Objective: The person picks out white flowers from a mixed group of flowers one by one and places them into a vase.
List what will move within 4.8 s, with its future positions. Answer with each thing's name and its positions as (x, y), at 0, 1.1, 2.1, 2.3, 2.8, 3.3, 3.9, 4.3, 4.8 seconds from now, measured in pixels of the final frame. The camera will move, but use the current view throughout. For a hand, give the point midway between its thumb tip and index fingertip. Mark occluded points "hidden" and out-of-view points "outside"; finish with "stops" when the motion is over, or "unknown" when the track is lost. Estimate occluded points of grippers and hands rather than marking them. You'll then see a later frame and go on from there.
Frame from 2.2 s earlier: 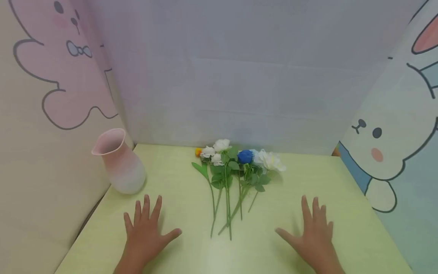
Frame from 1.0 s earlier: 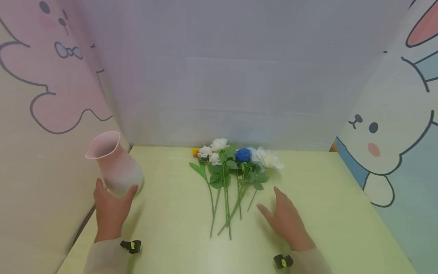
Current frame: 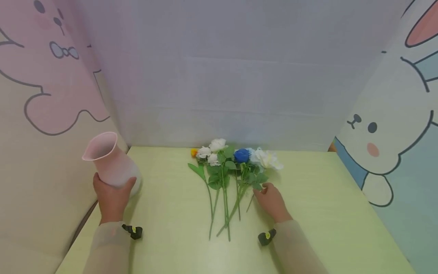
pink and white vase: (114, 165) (129, 166) (157, 165) (162, 165) (171, 165) (176, 164) (182, 163) stops
white iris with yellow markings: (271, 162) (270, 163) (270, 159) (271, 157) (270, 152) (274, 145) (275, 131) (264, 121) (257, 107)
left hand: (116, 174) (132, 175) (158, 177) (162, 177) (171, 178) (175, 178) (181, 177) stops
right hand: (259, 188) (256, 187) (260, 187) (261, 186) (261, 181) (261, 173) (256, 161) (243, 152) (230, 135)

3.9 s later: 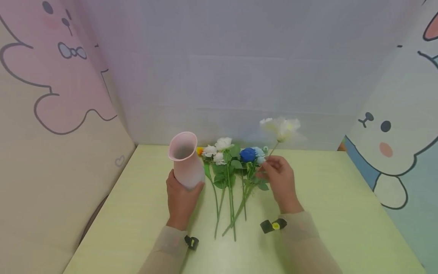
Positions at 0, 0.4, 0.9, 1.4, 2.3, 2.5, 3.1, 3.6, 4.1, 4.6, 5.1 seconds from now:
white iris with yellow markings: (282, 131) (271, 121) (264, 106) (249, 97) (218, 104) (221, 107) (206, 107) (188, 128) (187, 135) stops
right hand: (262, 161) (249, 152) (236, 135) (218, 126) (200, 137) (200, 137) (195, 136) (193, 140) (199, 143) (213, 152) (225, 166)

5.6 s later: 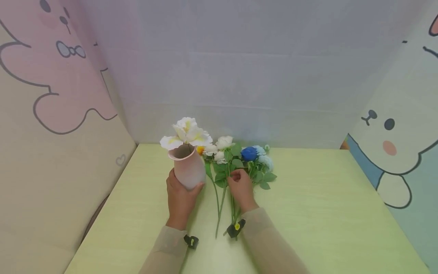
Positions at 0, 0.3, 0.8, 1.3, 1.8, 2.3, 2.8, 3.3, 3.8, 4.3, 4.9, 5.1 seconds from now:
white rose with leafy stem: (224, 143) (224, 143) (225, 143) (226, 141) (230, 129) (244, 120) (263, 116) (269, 119) (290, 132) (300, 129) (305, 117) (311, 113)
right hand: (229, 175) (230, 177) (229, 179) (229, 177) (228, 172) (231, 171) (235, 171) (231, 173) (232, 168) (235, 158) (235, 146) (238, 139)

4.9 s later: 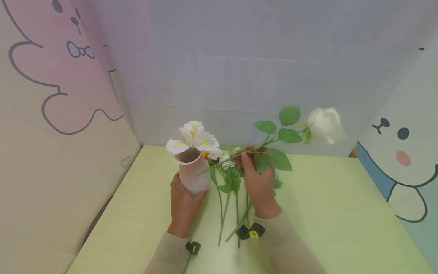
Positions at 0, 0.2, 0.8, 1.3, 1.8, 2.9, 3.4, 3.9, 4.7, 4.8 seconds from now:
white rose with leafy stem: (324, 126) (331, 122) (337, 124) (321, 134) (310, 141) (316, 126) (314, 112) (300, 103) (277, 100) (275, 100)
right hand: (243, 151) (246, 145) (253, 139) (249, 145) (249, 147) (247, 134) (237, 130) (228, 128) (215, 132) (214, 133)

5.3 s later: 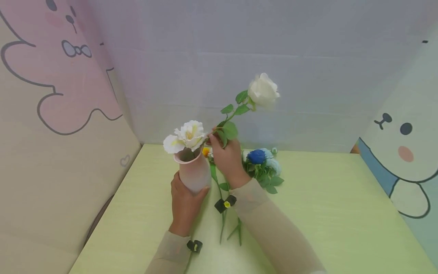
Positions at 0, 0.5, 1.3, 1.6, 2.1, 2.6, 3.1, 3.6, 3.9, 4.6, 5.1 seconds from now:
white rose with leafy stem: (263, 92) (245, 97) (223, 110) (219, 108) (214, 113) (211, 114) (207, 119) stops
right hand: (209, 132) (204, 138) (207, 135) (205, 135) (202, 139) (205, 131) (205, 136) (215, 138) (225, 149) (231, 175) (227, 182)

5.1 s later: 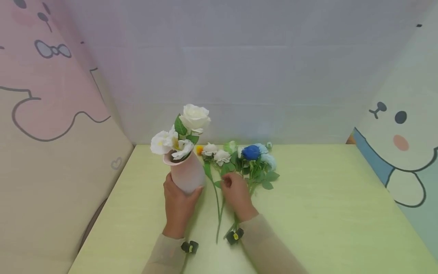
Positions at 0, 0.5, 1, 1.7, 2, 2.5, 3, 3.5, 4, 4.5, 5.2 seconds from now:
white peony sprig with two blooms: (218, 155) (218, 156) (210, 158) (221, 146) (226, 138) (221, 132) (221, 131) (231, 128) (252, 131) (254, 119) (291, 110)
right hand: (221, 181) (222, 188) (224, 187) (225, 183) (223, 178) (221, 174) (219, 172) (221, 174) (223, 171) (227, 160) (238, 144)

